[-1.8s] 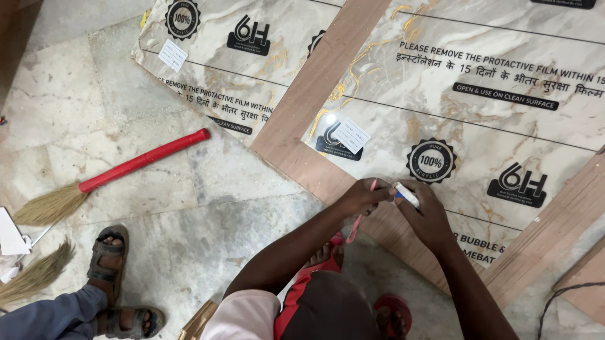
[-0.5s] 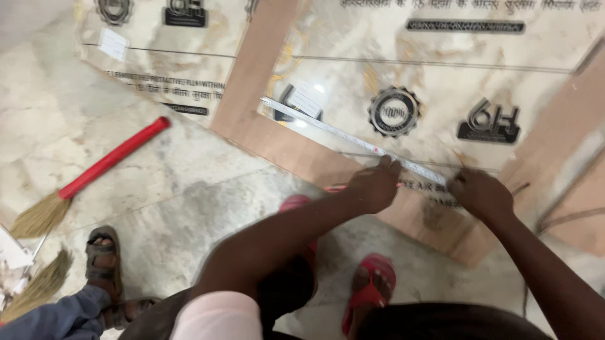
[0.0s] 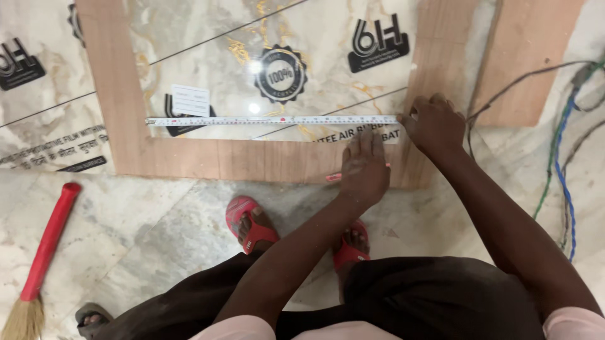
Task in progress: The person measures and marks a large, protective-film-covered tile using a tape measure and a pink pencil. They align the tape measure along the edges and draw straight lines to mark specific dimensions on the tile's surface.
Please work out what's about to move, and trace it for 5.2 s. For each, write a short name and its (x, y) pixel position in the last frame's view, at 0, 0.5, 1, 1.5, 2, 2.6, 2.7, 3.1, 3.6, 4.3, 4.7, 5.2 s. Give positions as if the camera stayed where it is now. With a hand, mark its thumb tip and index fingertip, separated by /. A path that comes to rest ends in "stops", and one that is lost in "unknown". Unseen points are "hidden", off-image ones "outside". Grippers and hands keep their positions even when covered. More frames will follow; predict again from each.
pink pencil: (344, 176) (339, 176) (328, 173) (331, 170) (354, 176) (396, 161) (401, 158) (405, 161) (468, 150) (402, 121) (404, 125) (388, 133)
left hand: (387, 168)/(376, 132) (388, 167)/(380, 136) (358, 154)/(347, 127) (367, 154)/(356, 126) (395, 163)/(388, 129) (401, 165)/(388, 135) (404, 163)/(390, 139) (412, 163)/(393, 144) (412, 177)/(395, 136) (389, 176)/(396, 149) (386, 174)/(398, 153) (385, 173)/(395, 153)
right hand: (398, 119)/(416, 115) (396, 123)/(411, 120) (402, 129)/(416, 127) (403, 126)/(419, 124) (391, 120)/(411, 115) (425, 134)/(429, 131) (415, 156)/(418, 152) (381, 184)/(378, 176) (477, 137)/(473, 126) (381, 123)/(376, 121) (373, 124)/(371, 123) (366, 131)/(362, 126)

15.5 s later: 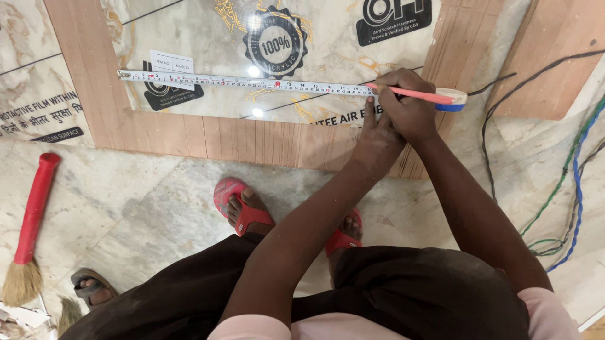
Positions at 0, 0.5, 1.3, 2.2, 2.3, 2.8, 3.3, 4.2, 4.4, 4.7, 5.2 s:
tape measure with blue and white case: (291, 86) (291, 85) (290, 85) (286, 86) (283, 85) (284, 83) (284, 84) (278, 67) (299, 42) outside outside
pink pencil: (408, 93) (407, 92) (405, 94) (401, 96) (406, 94) (415, 92) (417, 95) (432, 128) (434, 114) (481, 71) outside
left hand: (395, 140)/(408, 116) (396, 138)/(408, 113) (398, 136)/(408, 111) (385, 149)/(404, 116) (380, 151)/(403, 112) (377, 139)/(404, 109) (377, 140)/(397, 112) (288, 74)/(296, 67) (314, 51)/(332, 36) outside outside
right hand: (383, 87)/(379, 83) (381, 87)/(374, 82) (381, 87)/(375, 83) (397, 88)/(396, 76) (403, 90)/(403, 79) (408, 88)/(411, 91) (405, 94)/(414, 88) (414, 113)/(418, 109) (419, 101)/(422, 103) (470, 48)/(474, 51) outside

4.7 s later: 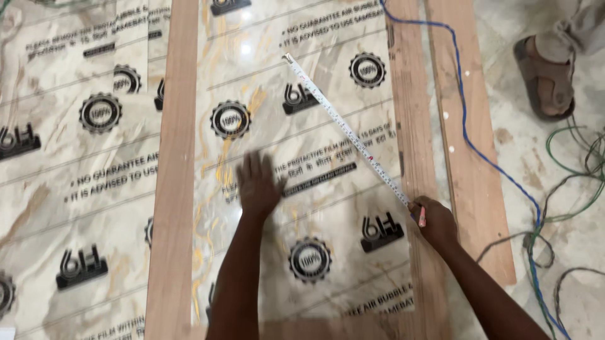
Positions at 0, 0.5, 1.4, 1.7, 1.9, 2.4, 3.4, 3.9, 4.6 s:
tape measure with blue and white case: (354, 139) (311, 123) (270, 28) outside (345, 24) (297, 54) (285, 36) (278, 28) (279, 30)
pink pencil: (423, 216) (372, 166) (363, 75) (457, 29) (410, 33) (359, 43) (366, 21) (359, 24) (359, 30)
blue electrical cable: (467, 137) (467, 137) (467, 137) (456, 60) (398, 22) (414, 40) stops
left hand: (288, 178)/(269, 153) (287, 190)/(268, 162) (289, 69)/(271, 50) (289, 78)/(269, 60) (287, 80)/(269, 60) (287, 84)/(270, 67) (281, 80)/(262, 62) (343, 32)/(341, 22) (342, 34)/(336, 20)
right hand: (410, 205)/(414, 207) (368, 160)/(373, 159) (361, 76)/(360, 80) (443, 22)/(444, 26) (400, 20)/(401, 24) (348, 41)/(354, 46) (362, 13)/(361, 19) (353, 25)/(360, 24) (354, 27)/(359, 31)

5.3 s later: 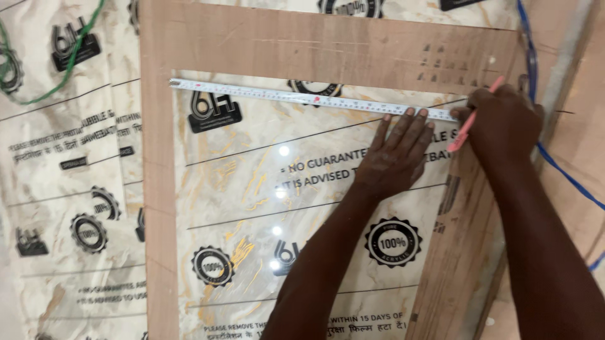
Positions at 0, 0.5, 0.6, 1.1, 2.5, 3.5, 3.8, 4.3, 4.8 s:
pink pencil: (474, 116) (462, 113) (459, 115) (456, 113) (447, 116) stops
left hand: (423, 157)/(429, 124) (414, 157)/(424, 127) (413, 157)/(422, 125) (416, 158)/(424, 120) (424, 161)/(424, 123) (424, 168)/(425, 129) stops
right hand: (457, 115)/(475, 110) (453, 107)/(465, 109) (456, 107)/(464, 110) (454, 106)/(462, 110) (415, 104)/(417, 102) (409, 105)/(408, 108) stops

